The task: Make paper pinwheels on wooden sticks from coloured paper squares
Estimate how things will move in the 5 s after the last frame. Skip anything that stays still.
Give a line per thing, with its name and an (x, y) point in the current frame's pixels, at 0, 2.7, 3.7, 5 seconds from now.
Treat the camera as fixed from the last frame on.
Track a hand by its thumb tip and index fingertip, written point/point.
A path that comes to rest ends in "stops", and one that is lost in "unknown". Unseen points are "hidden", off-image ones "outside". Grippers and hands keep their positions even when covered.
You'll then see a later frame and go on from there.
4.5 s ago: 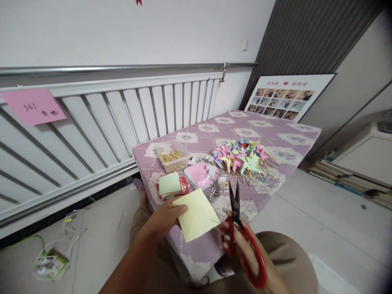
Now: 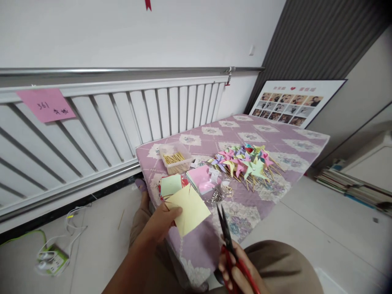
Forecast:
yellow paper square: (188, 209) hidden (194, 213) (195, 213)
red-handled scissors: (232, 254) (242, 209) stops
right hand: (233, 262)/(222, 238) (241, 211)/(242, 210) (201, 228)/(198, 224) (200, 220)/(200, 228)

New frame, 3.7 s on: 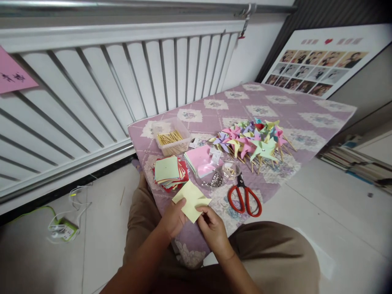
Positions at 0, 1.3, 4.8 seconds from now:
left hand: (188, 198)/(191, 191) (196, 203)/(196, 199) (192, 210)/(194, 209)
right hand: (199, 215)/(196, 211) (198, 208)/(198, 215) (212, 202)/(213, 196)

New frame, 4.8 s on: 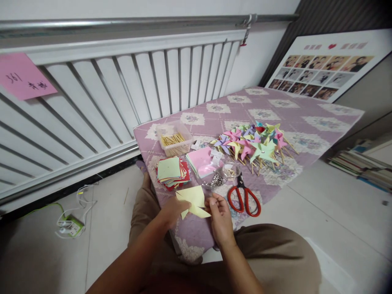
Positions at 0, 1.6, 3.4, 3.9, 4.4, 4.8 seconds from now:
yellow paper square: (192, 201) (206, 200) (188, 201) (190, 201) (189, 202) (194, 213)
left hand: (192, 207)/(194, 206) (204, 207)/(201, 208) (189, 205)/(190, 208) (190, 206)/(190, 212) (188, 206)/(188, 212) (190, 216)/(193, 217)
right hand: (211, 200)/(212, 195) (207, 201)/(215, 191) (195, 213)/(195, 220) (197, 211)/(197, 219) (206, 209)/(208, 205) (195, 216)/(192, 210)

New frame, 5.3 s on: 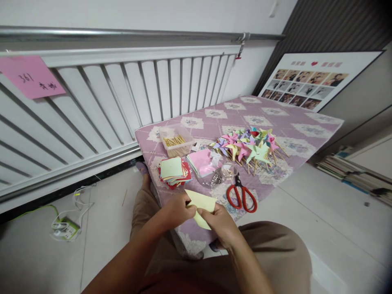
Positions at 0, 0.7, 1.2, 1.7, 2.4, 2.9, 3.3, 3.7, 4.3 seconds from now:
yellow paper square: (201, 206) (206, 197) (204, 198) (198, 193) stops
left hand: (193, 208)/(196, 210) (187, 201)/(185, 205) (202, 199)/(200, 197) (197, 191)/(196, 189) (197, 193)/(197, 187) (199, 195)/(199, 190) (200, 197)/(201, 192) (200, 196)/(199, 199) (194, 193)/(196, 194)
right hand: (196, 208)/(194, 202) (203, 199)/(202, 195) (200, 199)/(200, 194) (205, 203)/(206, 202) (203, 209)/(201, 205) (203, 202)/(203, 208) (203, 201)/(205, 208) (203, 201)/(206, 208) (214, 203)/(215, 203)

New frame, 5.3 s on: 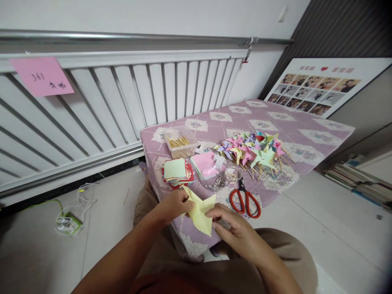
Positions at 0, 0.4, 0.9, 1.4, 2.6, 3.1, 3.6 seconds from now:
yellow paper square: (200, 209) (201, 208) (203, 207) (203, 206) (200, 200) (198, 197) (194, 195)
right hand: (212, 222)/(206, 219) (209, 212)/(210, 220) (208, 208)/(210, 217) (207, 205)/(210, 214) (203, 200)/(208, 178) (203, 187)/(209, 174) (212, 163)/(212, 163)

